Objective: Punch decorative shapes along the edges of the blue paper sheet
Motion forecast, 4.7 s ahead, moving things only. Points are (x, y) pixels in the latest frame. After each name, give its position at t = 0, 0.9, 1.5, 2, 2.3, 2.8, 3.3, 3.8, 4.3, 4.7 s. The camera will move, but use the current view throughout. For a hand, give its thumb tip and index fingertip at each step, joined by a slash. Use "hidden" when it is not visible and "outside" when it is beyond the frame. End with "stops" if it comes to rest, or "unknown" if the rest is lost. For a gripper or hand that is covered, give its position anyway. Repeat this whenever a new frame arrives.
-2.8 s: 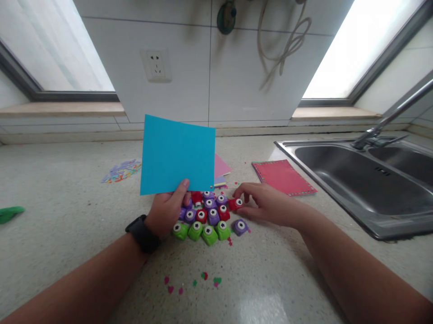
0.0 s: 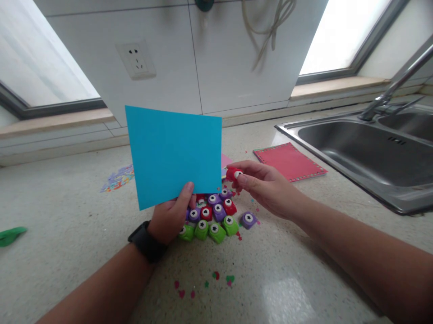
blue paper sheet: (176, 156) (177, 154) (176, 153) (183, 153) (189, 157) (188, 155) stops
red craft punch: (234, 175) (229, 180) (229, 181) (227, 184) (224, 188) stops
right hand: (236, 178)/(228, 171) (230, 185)/(226, 179) (229, 184)/(227, 179) (227, 186)/(223, 183) (223, 187)/(222, 190) (222, 187)/(223, 193) (223, 188)/(224, 195) (222, 190)/(222, 195) (219, 189)/(225, 196) (218, 189)/(229, 197)

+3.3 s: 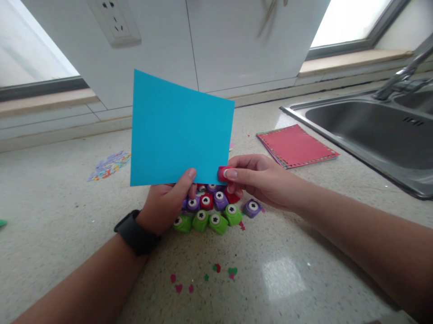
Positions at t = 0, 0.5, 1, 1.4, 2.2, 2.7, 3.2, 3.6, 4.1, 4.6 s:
blue paper sheet: (181, 134) (180, 133) (178, 131) (179, 130) (180, 128) (178, 133) (177, 131) (178, 129) stops
right hand: (224, 172)/(225, 181) (223, 175)/(223, 181) (220, 173)/(226, 182) (219, 173)/(231, 182) (216, 178)/(234, 182) (223, 166)/(231, 172) (221, 165)/(226, 172) (219, 170)/(226, 179) stops

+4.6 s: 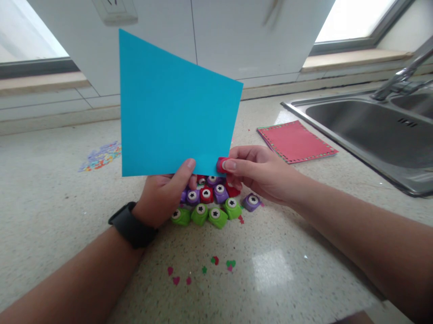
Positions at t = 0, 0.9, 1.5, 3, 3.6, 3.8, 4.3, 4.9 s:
blue paper sheet: (178, 113) (180, 113) (180, 114) (178, 123) (175, 121) (176, 119) (180, 149) (186, 160)
red craft punch: (225, 166) (225, 168) (227, 168) (230, 165) (243, 159) (247, 174) (248, 182) (248, 182)
left hand: (193, 161)/(190, 189) (193, 161)/(190, 189) (195, 162)/(190, 190) (192, 159)/(189, 189) (190, 157)/(188, 187) (190, 158)/(188, 187) (182, 163)/(183, 159) (180, 168)/(185, 147)
right hand: (221, 164)/(227, 173) (220, 167)/(230, 174) (221, 169)/(234, 174) (226, 157)/(228, 167) (238, 152)/(244, 164) (239, 170)/(250, 176) (244, 166)/(240, 167) (225, 155)/(219, 147)

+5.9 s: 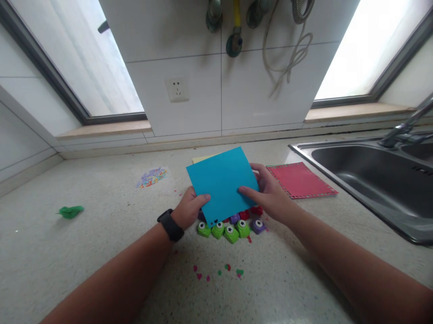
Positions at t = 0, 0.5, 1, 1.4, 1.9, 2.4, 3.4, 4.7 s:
blue paper sheet: (225, 184) (231, 171) (201, 158) (203, 158) (207, 158) (201, 157) (209, 157) (215, 176)
green craft punch: (243, 229) (243, 229) (243, 228) (243, 224) (250, 188) (249, 189) (245, 194) (237, 203)
left hand: (213, 194)/(217, 190) (224, 194)/(223, 207) (214, 181)/(213, 187) (216, 184)/(215, 183) (224, 190)/(219, 193) (221, 189)/(215, 195) (224, 192)/(224, 190) (225, 191)/(223, 209)
right hand: (240, 188)/(242, 169) (255, 179)/(251, 171) (243, 227)/(255, 218) (247, 232)/(252, 222) (249, 195)/(251, 187) (248, 200)/(251, 184) (244, 198)/(242, 191) (235, 199)/(236, 210)

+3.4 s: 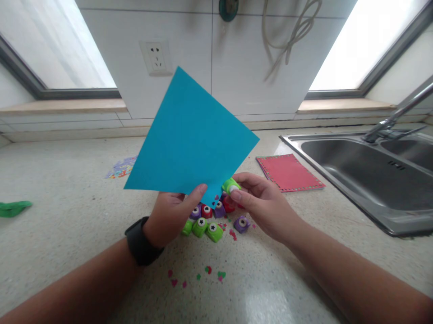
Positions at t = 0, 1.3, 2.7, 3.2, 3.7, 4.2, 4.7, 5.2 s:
blue paper sheet: (191, 142) (197, 165) (197, 169) (199, 166) (197, 167) (185, 162) (217, 168) (225, 169)
green craft punch: (231, 187) (221, 199) (221, 199) (221, 199) (224, 195) (245, 184) hidden hidden
left hand: (206, 185)/(207, 182) (208, 184)/(205, 205) (207, 184)/(204, 201) (208, 185)/(204, 203) (207, 183)/(208, 198) (194, 174)/(184, 194) (202, 186)/(207, 189) (212, 190)/(207, 200)
right hand: (230, 194)/(228, 185) (219, 194)/(221, 205) (216, 194)/(221, 206) (216, 195)/(222, 206) (220, 192)/(223, 199) (240, 179)/(243, 190) unknown

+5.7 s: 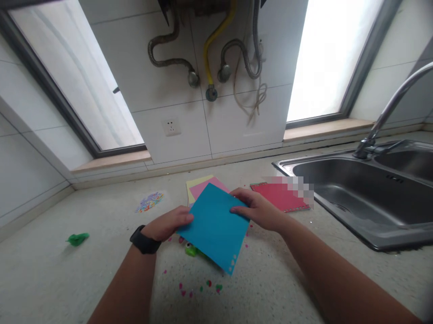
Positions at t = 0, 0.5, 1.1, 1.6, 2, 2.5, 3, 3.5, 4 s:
blue paper sheet: (216, 225) (180, 211) (180, 218) (182, 218) (182, 218) (182, 216) (185, 220) stops
purple craft punch: (217, 232) (217, 232) (217, 232) (217, 232) (218, 230) (221, 202) (219, 207) (219, 212) (218, 220)
left hand: (193, 215)/(202, 227) (175, 218)/(178, 216) (173, 221)/(176, 216) (173, 221)/(178, 216) (174, 222)/(179, 218) (175, 221)/(179, 218) (179, 226)/(181, 223) (180, 226)/(182, 223) (182, 227)/(185, 221)
right hand: (231, 208)/(227, 199) (237, 191)/(231, 192) (215, 226)/(217, 221) (215, 231)/(213, 230) (212, 235)/(218, 225) (218, 204)/(221, 198) (216, 213)/(217, 203) (215, 217)/(216, 208) (212, 220)/(214, 224)

